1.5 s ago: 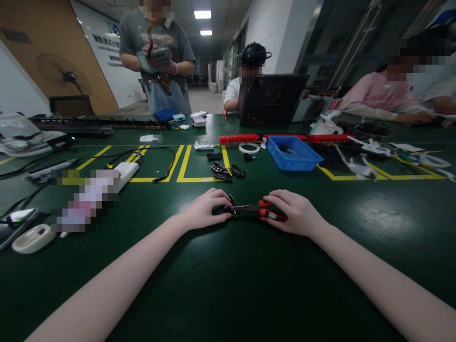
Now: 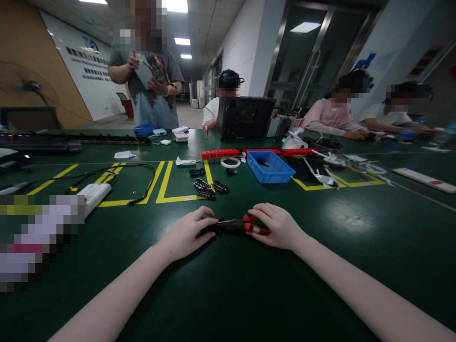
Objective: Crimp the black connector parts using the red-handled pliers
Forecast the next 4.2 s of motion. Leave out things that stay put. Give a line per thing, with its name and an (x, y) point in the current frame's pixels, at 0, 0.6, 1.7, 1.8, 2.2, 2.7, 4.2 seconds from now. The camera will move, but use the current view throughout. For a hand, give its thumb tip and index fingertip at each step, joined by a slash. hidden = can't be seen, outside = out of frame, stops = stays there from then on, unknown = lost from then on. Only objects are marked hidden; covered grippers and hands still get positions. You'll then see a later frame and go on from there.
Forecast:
red-handled needle-nose pliers: (246, 224) (247, 222) (246, 223) (246, 223) (246, 223) (246, 223) (248, 214)
right hand: (250, 230)/(249, 213) (250, 230)/(248, 214) (249, 231)/(247, 214) (249, 230)/(247, 214) (249, 231)/(247, 216) (250, 231)/(247, 216) (253, 220)/(251, 204)

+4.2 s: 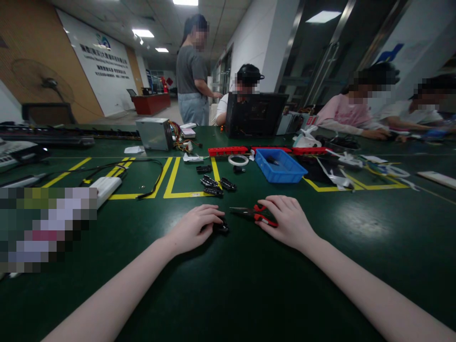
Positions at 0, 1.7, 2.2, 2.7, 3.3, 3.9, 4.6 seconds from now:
red-handled needle-nose pliers: (256, 214) (264, 234) (264, 234) (264, 234) (259, 225) (263, 205) (252, 220)
left hand: (212, 225)/(225, 224) (216, 224)/(220, 225) (216, 224)/(218, 227) (217, 226)/(217, 228) (221, 238)/(211, 229) (216, 233)/(217, 225) (220, 241)/(222, 231)

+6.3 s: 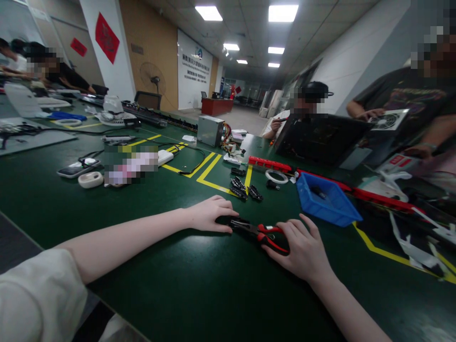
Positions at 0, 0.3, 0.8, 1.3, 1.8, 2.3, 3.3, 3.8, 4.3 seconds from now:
left hand: (232, 233)/(240, 218) (233, 234)/(231, 219) (231, 239)/(222, 224) (230, 239)/(224, 225) (229, 242)/(224, 226) (229, 243)/(223, 226) (231, 235)/(241, 222) (230, 229)/(244, 219) (231, 230)/(242, 220)

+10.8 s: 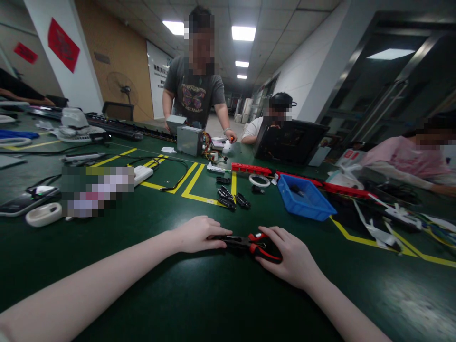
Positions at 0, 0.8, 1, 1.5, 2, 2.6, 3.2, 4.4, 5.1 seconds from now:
right hand: (260, 255)/(258, 228) (259, 253)/(259, 219) (259, 254)/(258, 224) (259, 254)/(258, 223) (259, 254)/(260, 229) (260, 255)/(262, 238) (259, 255)/(260, 235) (261, 256)/(261, 234) (260, 257)/(262, 239)

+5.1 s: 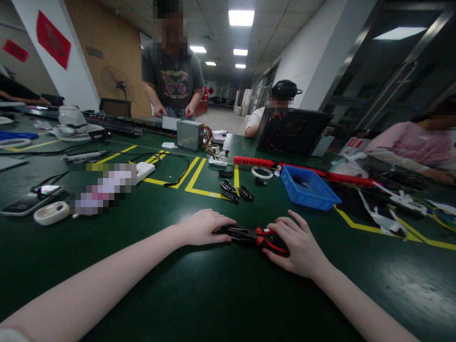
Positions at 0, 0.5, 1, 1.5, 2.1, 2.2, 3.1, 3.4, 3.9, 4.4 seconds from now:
right hand: (266, 247)/(267, 230) (265, 246)/(266, 228) (266, 246)/(266, 225) (266, 245)/(265, 224) (269, 243)/(264, 221) (270, 243)/(264, 220) (267, 246)/(265, 229) stops

